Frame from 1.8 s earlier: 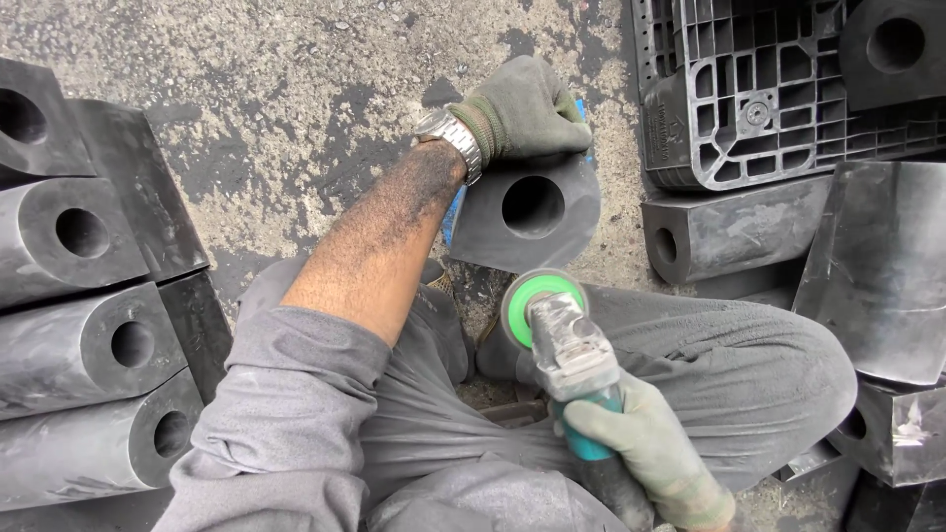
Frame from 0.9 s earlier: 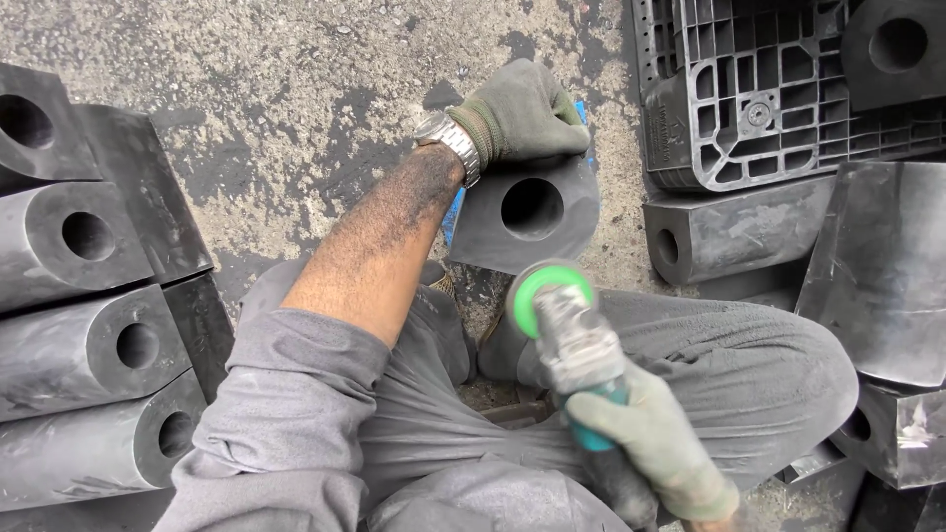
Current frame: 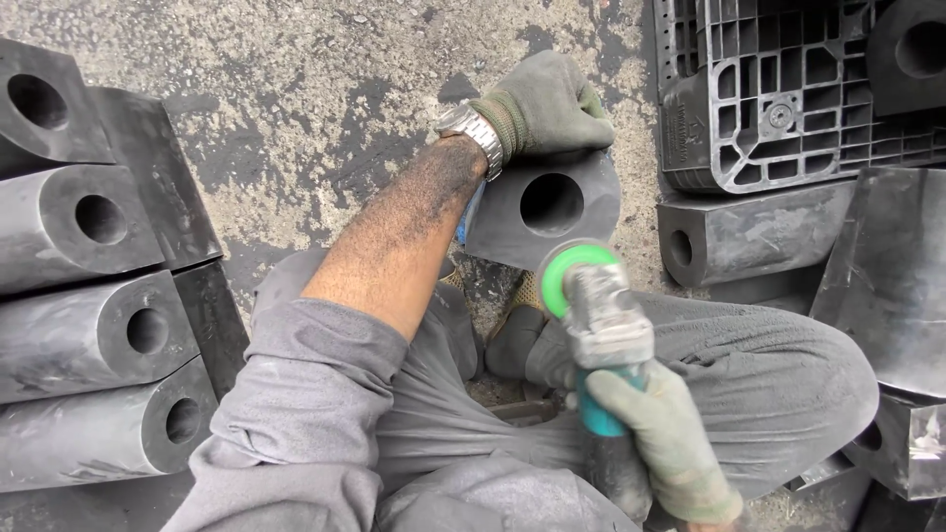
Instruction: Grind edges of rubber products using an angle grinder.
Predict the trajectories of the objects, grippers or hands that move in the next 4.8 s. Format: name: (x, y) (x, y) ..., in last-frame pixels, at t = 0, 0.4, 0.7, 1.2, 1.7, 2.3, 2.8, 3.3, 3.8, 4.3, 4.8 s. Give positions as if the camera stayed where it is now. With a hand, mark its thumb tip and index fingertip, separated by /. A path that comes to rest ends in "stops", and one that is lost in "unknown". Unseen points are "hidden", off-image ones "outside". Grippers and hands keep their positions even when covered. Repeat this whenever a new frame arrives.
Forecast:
teal angle grinder with green disc: (609, 369) (636, 354) (577, 386) (681, 354) (569, 386) (573, 372) (586, 362) (596, 363) (600, 371) (602, 376) (667, 360)
black D-shaped rubber block with bore: (547, 207) (547, 209) (546, 207) (555, 193) (540, 192) (531, 197) (532, 199) (532, 199) stops
left hand: (603, 133)/(590, 130) (604, 134)/(590, 128) (601, 132)/(584, 132) (541, 195)/(489, 105) (539, 174)/(588, 109) (489, 192)/(523, 136) (488, 191)/(522, 144) (490, 189)/(527, 141) (487, 184)/(526, 138) (493, 188)/(526, 141) (517, 195)/(466, 158)
right hand: (594, 378)/(581, 367) (615, 362)/(597, 357) (570, 396)/(560, 370) (685, 347)/(655, 329) (556, 392)/(547, 371) (562, 371)/(549, 357) (576, 362)/(563, 357) (585, 366)/(572, 353) (587, 376)/(572, 367) (593, 380)/(577, 372) (660, 353)/(633, 339)

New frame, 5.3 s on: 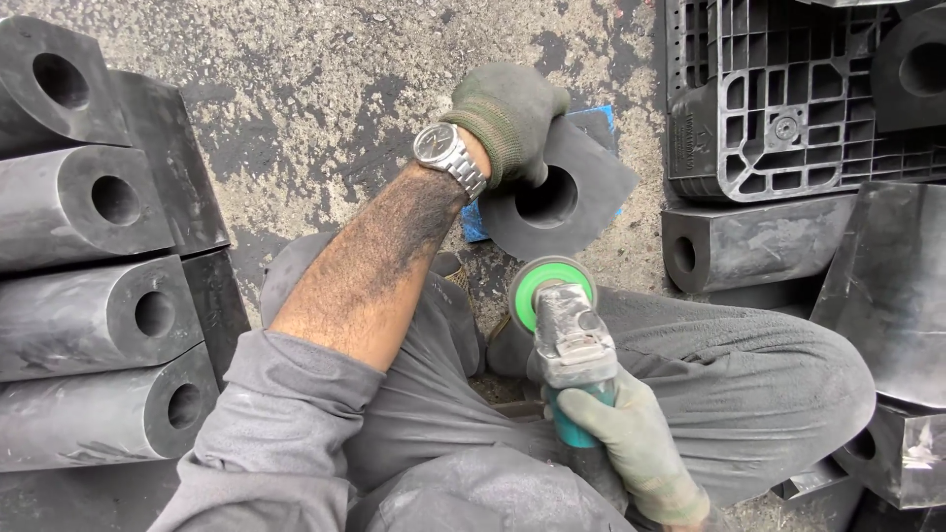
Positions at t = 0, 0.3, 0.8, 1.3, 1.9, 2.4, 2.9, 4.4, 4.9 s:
teal angle grinder with green disc: (579, 384) (574, 383) (569, 388) (584, 379) (585, 378) (595, 370) (606, 369) (765, 341) (656, 327)
black D-shaped rubber block with bore: (556, 189) (554, 194) (556, 196) (559, 195) (561, 193) (559, 193) (561, 189) (510, 203) (515, 205)
left hand: (536, 183)/(541, 123) (533, 183)/(552, 123) (535, 187)/(551, 121) (534, 181)/(554, 112) (532, 179)/(556, 109) (531, 176)/(559, 109) (526, 149)/(554, 105) (461, 212)/(412, 209) (465, 226)/(428, 207)
right hand: (568, 396)/(557, 375) (560, 390)/(550, 365) (564, 392)/(554, 371) (574, 381)/(559, 366) (581, 380)/(567, 366) (592, 363)/(579, 350) (605, 364)/(587, 345) (807, 328)/(744, 295) (656, 307)/(630, 290)

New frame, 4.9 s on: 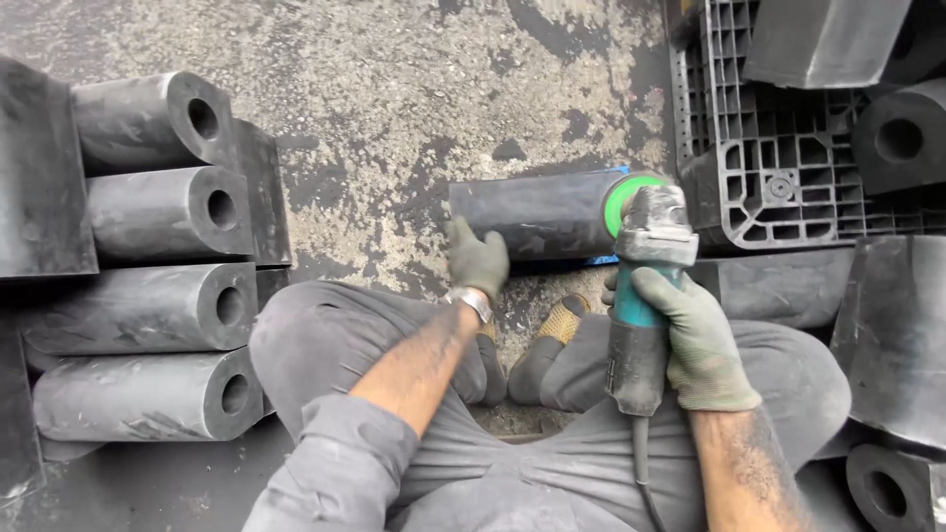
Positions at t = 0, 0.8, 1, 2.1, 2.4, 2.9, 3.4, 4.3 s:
teal angle grinder with green disc: (646, 296) (463, 249) (463, 249) (511, 233) (468, 243) (465, 243) (504, 238) (532, 236)
left hand: (492, 234)/(463, 218) (445, 255)/(449, 253) (448, 258)/(444, 250) (489, 232)/(495, 245) (445, 245)/(467, 255) (440, 244)/(463, 256) (479, 237)/(488, 255) (519, 232)/(520, 242)
right hand: (644, 273)/(625, 269) (434, 226)/(443, 232) (435, 225)/(443, 233) (492, 209)/(493, 214) (445, 221)/(450, 227) (439, 222)/(446, 230) (480, 215)/(483, 222) (518, 212)/(520, 219)

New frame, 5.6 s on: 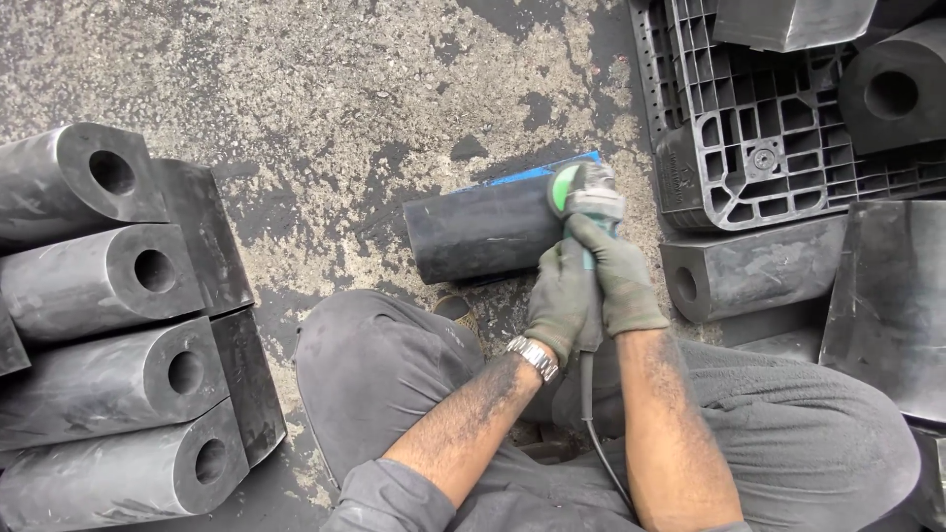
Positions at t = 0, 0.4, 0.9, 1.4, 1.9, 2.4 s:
teal angle grinder with green disc: (590, 248) (585, 247) (727, 259) (902, 367) (876, 359) (852, 358)
black D-shaped rubber block with bore: (500, 229) (500, 229) (500, 229) (510, 247) (478, 257) (454, 260)
left hand: (564, 240)/(557, 246) (567, 242)/(561, 247) (633, 267)/(636, 265) (614, 258)/(615, 240) (518, 301)/(509, 285) (493, 336)/(459, 323)
right hand: (575, 225)/(570, 227) (576, 225)/(572, 226) (756, 225)/(719, 224) outside/(896, 319) (933, 337)/(843, 313) (911, 334)/(827, 312)

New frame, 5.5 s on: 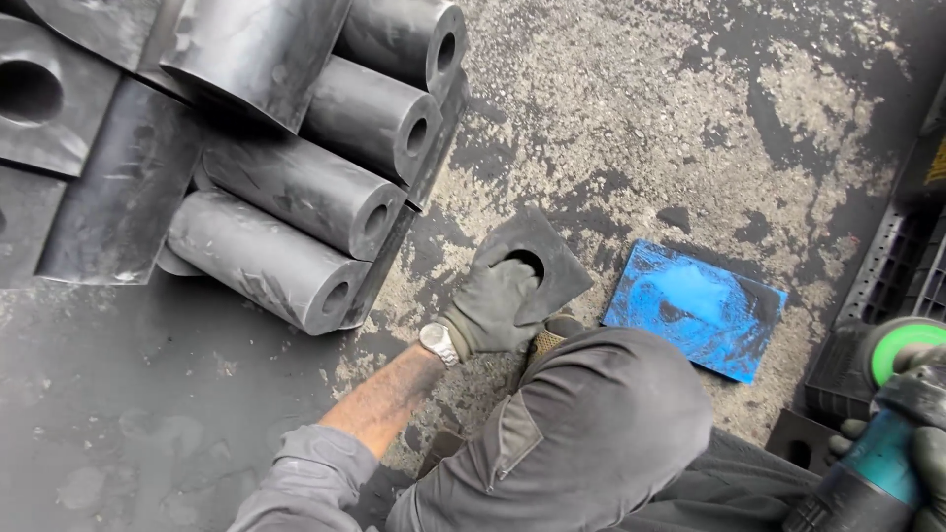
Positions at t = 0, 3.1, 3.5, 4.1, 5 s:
teal angle grinder with green disc: (891, 443) hidden (865, 479) outside (887, 390)
black D-shaped rubber block with bore: (529, 269) (363, 24) stops
left hand: (550, 317)/(535, 275) (452, 114)/(448, 87) (735, 321)/(686, 297) outside (865, 450)/(850, 420)

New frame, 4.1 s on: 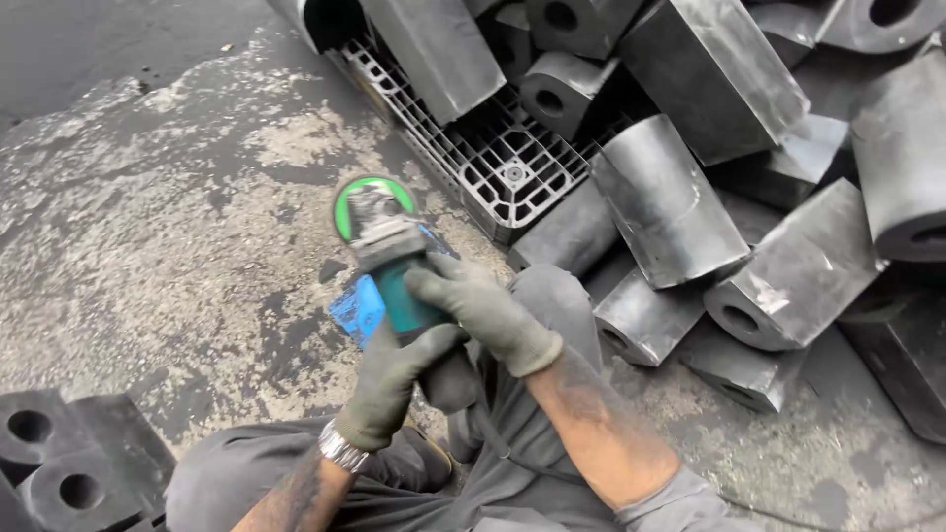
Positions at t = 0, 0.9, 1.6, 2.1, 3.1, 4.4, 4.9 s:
teal angle grinder with green disc: (406, 293) (304, 307) (323, 308) (319, 308) (312, 294) (230, 317) (221, 319)
black D-shaped rubber block with bore: (667, 202) (673, 193) (628, 233) (619, 202) (549, 164) (370, 253) (385, 266)
left hand: (445, 332)/(449, 312) (334, 340)/(343, 321) (358, 347)/(357, 331) (349, 341)/(355, 331) (339, 324)/(348, 314) (260, 337)/(283, 326) (251, 336)/(269, 327)
right hand: (416, 268)/(404, 254) (711, 227)/(711, 237) (649, 279)/(665, 273) (597, 224)/(642, 215) (516, 170)/(553, 157) (367, 306)/(395, 261) (399, 307)/(404, 279)

